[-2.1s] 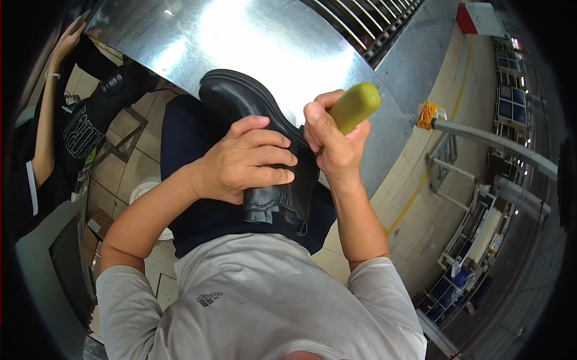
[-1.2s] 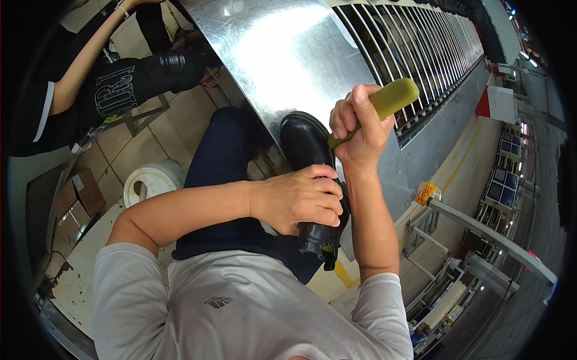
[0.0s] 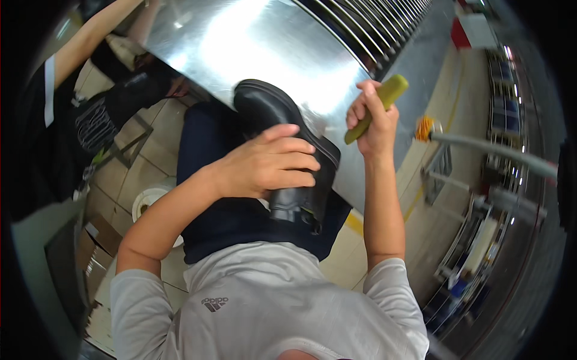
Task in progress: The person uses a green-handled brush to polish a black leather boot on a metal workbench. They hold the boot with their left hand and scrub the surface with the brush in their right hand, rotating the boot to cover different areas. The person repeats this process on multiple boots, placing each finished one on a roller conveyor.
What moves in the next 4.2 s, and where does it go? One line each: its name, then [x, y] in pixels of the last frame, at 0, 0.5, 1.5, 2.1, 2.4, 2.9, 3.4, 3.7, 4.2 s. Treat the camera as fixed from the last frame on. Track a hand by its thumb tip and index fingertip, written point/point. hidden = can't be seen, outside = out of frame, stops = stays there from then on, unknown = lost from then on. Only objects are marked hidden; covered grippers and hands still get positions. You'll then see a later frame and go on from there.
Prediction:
olive-green handled tool: [376, 108] [389, 162] [378, 153] [376, 187] [382, 193] [363, 196] [382, 140] [370, 132] [372, 126]
black leather ankle boot: [288, 151] [292, 157] [291, 154] [293, 147] [300, 147] [297, 150] [289, 152] stops
left hand: [284, 185]/[308, 182] [281, 186]/[296, 175] [290, 185]/[302, 175] [295, 180]/[311, 168] [297, 179]/[315, 163] [292, 180]/[311, 166] [289, 185]/[303, 175] [291, 184]/[310, 179] [282, 183]/[311, 177]
right hand: [369, 86]/[361, 86] [409, 151]/[387, 149] [380, 160]/[361, 163] [363, 203]/[358, 191] [368, 197]/[361, 195] [346, 190]/[346, 164] [374, 120]/[368, 122] [359, 109]/[356, 120] [378, 100]/[366, 108]

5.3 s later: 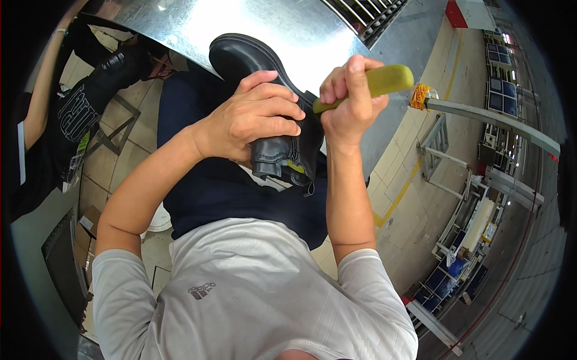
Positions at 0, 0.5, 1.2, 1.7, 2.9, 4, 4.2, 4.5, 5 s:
olive-green handled tool: [365, 87] [381, 123] [369, 132] [366, 133] [373, 115] [345, 106] [351, 111] [353, 110] [366, 123]
black leather ankle boot: [273, 110] [278, 112] [282, 111] [284, 108] [299, 91] [302, 92] [292, 96] [263, 95] [263, 58]
left hand: [277, 146]/[293, 133] [273, 141]/[296, 128] [283, 140]/[300, 117] [285, 137]/[301, 109] [329, 83]/[300, 106] [340, 76]/[311, 99] [307, 77]/[312, 86] [272, 150]/[264, 104] [222, 35]/outside
right hand: [356, 57]/[348, 65] [408, 107]/[392, 109] [382, 113]/[373, 111] [380, 115]/[371, 112] [377, 95]/[362, 87] [361, 91]/[340, 88] [364, 94]/[349, 89] [364, 93]/[348, 88] [381, 107]/[367, 97]

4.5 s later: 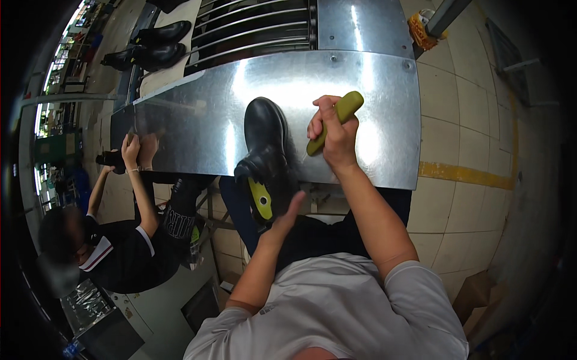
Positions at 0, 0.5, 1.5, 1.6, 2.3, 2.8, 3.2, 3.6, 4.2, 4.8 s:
olive-green handled tool: [335, 122] [357, 124] [322, 79] [318, 81] [287, 71] [349, 96] [330, 90] [333, 85] [336, 95] [360, 61]
black leather ankle boot: [268, 162] [251, 135] [251, 135] [248, 134] [240, 126] [238, 117] [232, 124] [237, 129] [247, 142] [213, 210]
left hand: [296, 201]/[268, 171] [199, 159]/[188, 132] [318, 140]/[292, 113] [314, 138]/[293, 120] [303, 127]/[289, 132] [192, 148]/[167, 148] [221, 147]/[199, 118] [233, 149]/[213, 121] [255, 162]/[226, 147] [219, 210]/[213, 203]
right hand: [326, 101]/[317, 106] [354, 98]/[341, 97] [305, 61]/[311, 71] [297, 63]/[304, 73] [266, 73]/[273, 78] [334, 73]/[330, 86] [317, 67]/[319, 87] [317, 60]/[320, 77] [322, 82]/[323, 93] [345, 43]/[342, 48]

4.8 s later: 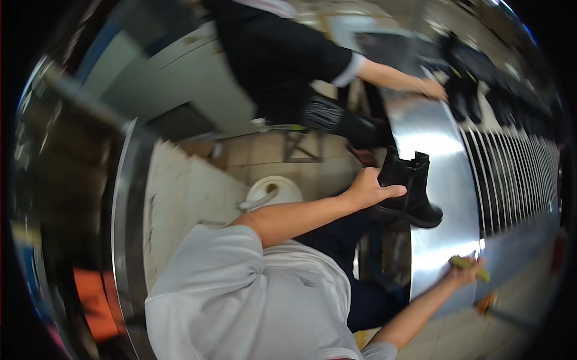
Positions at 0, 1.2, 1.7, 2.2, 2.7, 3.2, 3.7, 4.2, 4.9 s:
olive-green handled tool: [470, 267] [467, 271] [463, 276] [468, 274] [468, 271] [469, 270] [494, 227] [486, 230] [475, 243]
black leather ankle boot: [475, 101] [475, 101] [475, 101] [459, 84] [467, 181] [442, 214] [447, 213] [447, 214] [444, 217]
left hand: [398, 192]/[391, 178] [313, 89]/[309, 61] [464, 108]/[451, 95] [468, 93]/[443, 73] [457, 156]/[466, 183] [443, 211]/[437, 215] [446, 216]/[440, 220] [446, 215]/[440, 219] [446, 211]/[438, 218]
right hand: [481, 255]/[477, 253] [479, 263]/[476, 262] [473, 271]/[471, 270] [472, 269]/[470, 267] [478, 262]/[474, 261] [483, 263]/[477, 261] [507, 222]/[496, 222] [490, 217]/[482, 219] [488, 235]/[477, 236]

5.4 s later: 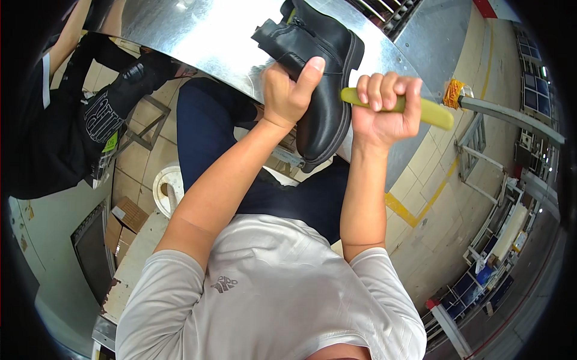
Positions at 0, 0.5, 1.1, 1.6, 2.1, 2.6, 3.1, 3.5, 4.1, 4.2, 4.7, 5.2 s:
olive-green handled tool: [397, 106] [378, 174] [394, 146] [396, 114] [428, 125] [423, 95] [430, 114] [429, 118] [420, 71] [422, 72] [415, 100] [407, 128]
black leather ankle boot: [316, 76] [312, 75] [358, 89] [349, 89] [328, 78] [329, 81] [332, 101] [326, 119] [341, 107] [341, 108] [343, 98] [323, 89]
left hand: [320, 61]/[317, 69] [324, 68]/[318, 66] [339, 24]/[341, 10] [312, 7]/[346, 18] [272, 60]/[265, 32] [289, 76]/[279, 41] [283, 112]/[295, 61] [284, 138]/[285, 97] [313, 146]/[306, 123] [317, 147]/[310, 121] [330, 136]/[317, 117] [305, 111]/[306, 88]
right hand: [422, 85]/[403, 94] [410, 163]/[383, 163] [414, 130]/[403, 120] [402, 94]/[401, 95] [445, 108]/[430, 104] [427, 76]/[412, 79] [435, 97]/[415, 103] [437, 105]/[414, 105] [428, 57]/[411, 61] [424, 57]/[409, 66] [417, 81]/[397, 88] [431, 115]/[412, 96]

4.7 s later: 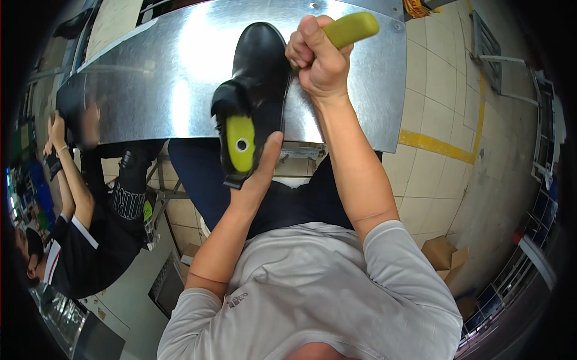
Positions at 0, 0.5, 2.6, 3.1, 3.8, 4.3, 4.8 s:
olive-green handled tool: [334, 39] [339, 79] [317, 177] [283, 152] [292, 90] [277, 78] [250, 84]
black leather ankle boot: [252, 97] [227, 103] [198, 145] [213, 186] [223, 166] [230, 167] [229, 175]
left hand: [278, 134]/[259, 123] [232, 132]/[229, 107] [178, 161]/[183, 126] [223, 212]/[200, 169] [238, 181]/[209, 156] [242, 183]/[216, 161] [235, 187]/[219, 163]
right hand: [313, 19]/[306, 42] [351, 43]/[319, 39] [277, 197]/[285, 150] [250, 167]/[255, 129] [278, 58]/[264, 44] [262, 49]/[252, 55] [227, 84]/[226, 84]

